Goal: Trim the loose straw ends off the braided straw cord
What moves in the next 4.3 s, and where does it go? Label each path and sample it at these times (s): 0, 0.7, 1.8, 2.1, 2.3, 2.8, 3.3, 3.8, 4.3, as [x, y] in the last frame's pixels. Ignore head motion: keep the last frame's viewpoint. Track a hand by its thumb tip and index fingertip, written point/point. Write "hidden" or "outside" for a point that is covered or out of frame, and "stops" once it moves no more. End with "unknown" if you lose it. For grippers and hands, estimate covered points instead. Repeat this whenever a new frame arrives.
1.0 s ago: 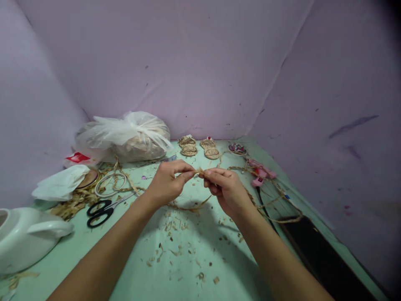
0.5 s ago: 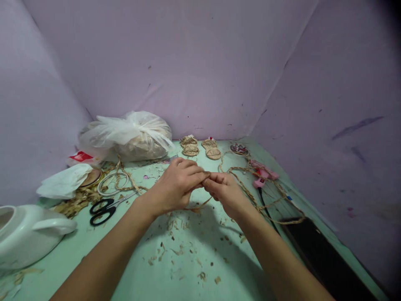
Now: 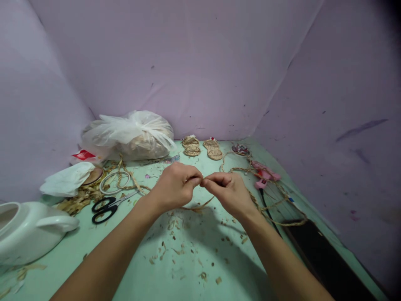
long braided straw cord: [252, 197] [261, 206] [259, 203] [256, 199] [255, 201] [254, 197] [254, 198] [250, 196] [257, 201]
left hand: [198, 179]/[203, 183] [192, 170]/[198, 171] [196, 165]/[193, 167] [205, 174]/[200, 176] [207, 178]/[204, 181] [208, 174]/[203, 183] [189, 175]/[190, 181] [190, 191]/[196, 196] [199, 186]/[198, 192]
right hand: [204, 181]/[204, 189] [216, 167]/[213, 171] [214, 168]/[211, 173] [214, 167]/[211, 172] [210, 169]/[208, 173] [208, 172]/[206, 177] [204, 179]/[206, 186] [201, 189]/[208, 197] [205, 178]/[204, 184]

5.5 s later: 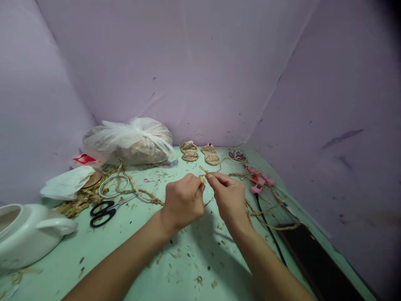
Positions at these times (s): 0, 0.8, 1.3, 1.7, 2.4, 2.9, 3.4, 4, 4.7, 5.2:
long braided straw cord: [249, 206] [258, 209] [260, 209] [259, 209] [250, 204] stops
left hand: [200, 187]/[201, 193] [194, 182]/[199, 176] [203, 190]/[201, 186] [195, 192]/[199, 196] [202, 177]/[198, 180] [198, 182]/[204, 185] [198, 180]/[201, 181] [195, 180]/[201, 182] [197, 179]/[202, 184] [195, 181]/[197, 184]

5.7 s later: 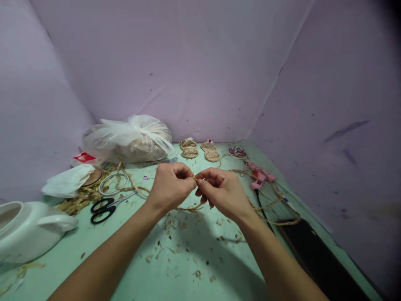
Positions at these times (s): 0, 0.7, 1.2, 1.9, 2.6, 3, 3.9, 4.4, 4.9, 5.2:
left hand: [191, 180]/[192, 185] [193, 182]/[194, 187] [194, 181]/[195, 187] [193, 177]/[201, 183] [194, 176]/[197, 174] [192, 176]/[195, 178] [192, 174]/[196, 180] [192, 176]/[196, 180] [193, 179]/[195, 185] [193, 182]/[196, 188]
right hand: [198, 182]/[193, 181] [200, 182]/[199, 184] [201, 181]/[200, 184] [198, 183]/[199, 185] [199, 176]/[201, 180] [197, 174]/[199, 176] [199, 172]/[201, 173] [198, 174]/[200, 177] [197, 183]/[198, 183] [197, 185]/[200, 184]

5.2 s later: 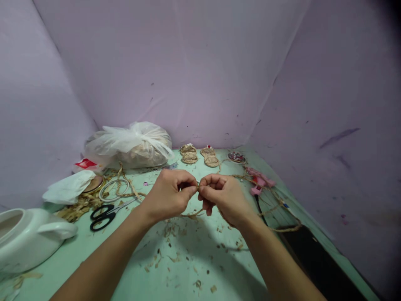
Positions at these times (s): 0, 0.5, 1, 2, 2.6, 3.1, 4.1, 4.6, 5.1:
long braided straw cord: [254, 211] [256, 211] [255, 212] [253, 212] [252, 212] [250, 210] [250, 212] [238, 216] [232, 218]
shorter braided straw cord: [140, 196] [140, 196] [140, 196] [140, 196] [140, 196] [140, 196] [140, 196] [144, 198] [132, 192]
left hand: [194, 189]/[197, 194] [193, 190]/[194, 193] [198, 186]/[195, 193] [188, 198]/[191, 201] [183, 183]/[184, 186] [182, 181]/[181, 185] [189, 194]/[189, 195] [186, 215]/[191, 218] [185, 184]/[188, 185]
right hand: [198, 191]/[201, 191] [196, 193]/[198, 191] [201, 190]/[202, 191] [194, 200]/[200, 197] [195, 190]/[198, 189] [197, 186]/[196, 189] [204, 191]/[206, 198] [209, 184]/[212, 186] [209, 175]/[212, 179]

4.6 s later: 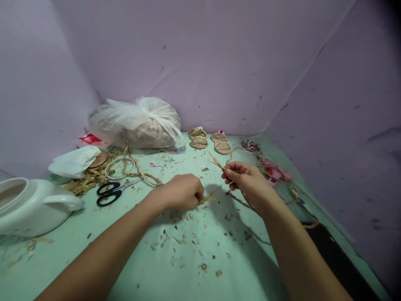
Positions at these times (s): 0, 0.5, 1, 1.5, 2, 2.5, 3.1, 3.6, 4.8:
long braided straw cord: [252, 207] [247, 209] [246, 218] [248, 218] [253, 194] [247, 179] [244, 176] [248, 184] [258, 188]
shorter braided straw cord: [150, 179] [138, 171] [137, 175] [137, 177] [137, 174] [129, 162] [125, 157] [127, 150] [148, 157]
left hand: [194, 201]/[198, 203] [195, 168]/[198, 169] [195, 183]/[197, 185] [201, 184]/[196, 193] [198, 184]/[191, 190] [181, 179]/[181, 180] [170, 170]/[168, 174] [170, 174]/[168, 178] [201, 174]/[204, 177]
right hand: [222, 171]/[224, 173] [224, 161]/[226, 165] [208, 185]/[207, 188] [207, 186]/[205, 187] [204, 185]/[198, 168] [222, 174]/[222, 183] [215, 183]/[214, 190] [193, 181]/[187, 183] [197, 177]/[192, 180]

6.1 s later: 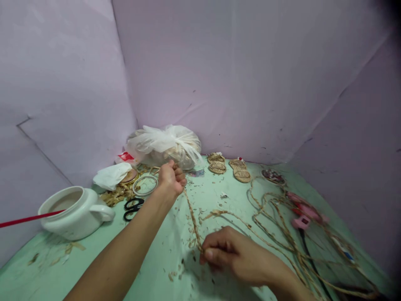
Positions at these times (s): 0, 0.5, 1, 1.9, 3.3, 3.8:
shorter braided straw cord: [190, 209] [198, 199] [173, 219] [188, 209] [186, 197] [234, 233]
left hand: [175, 160]/[174, 168] [184, 161]/[183, 167] [171, 158]/[169, 163] [178, 164]/[175, 173] unknown
right hand: [203, 257]/[202, 261] [209, 227]/[208, 246] unknown

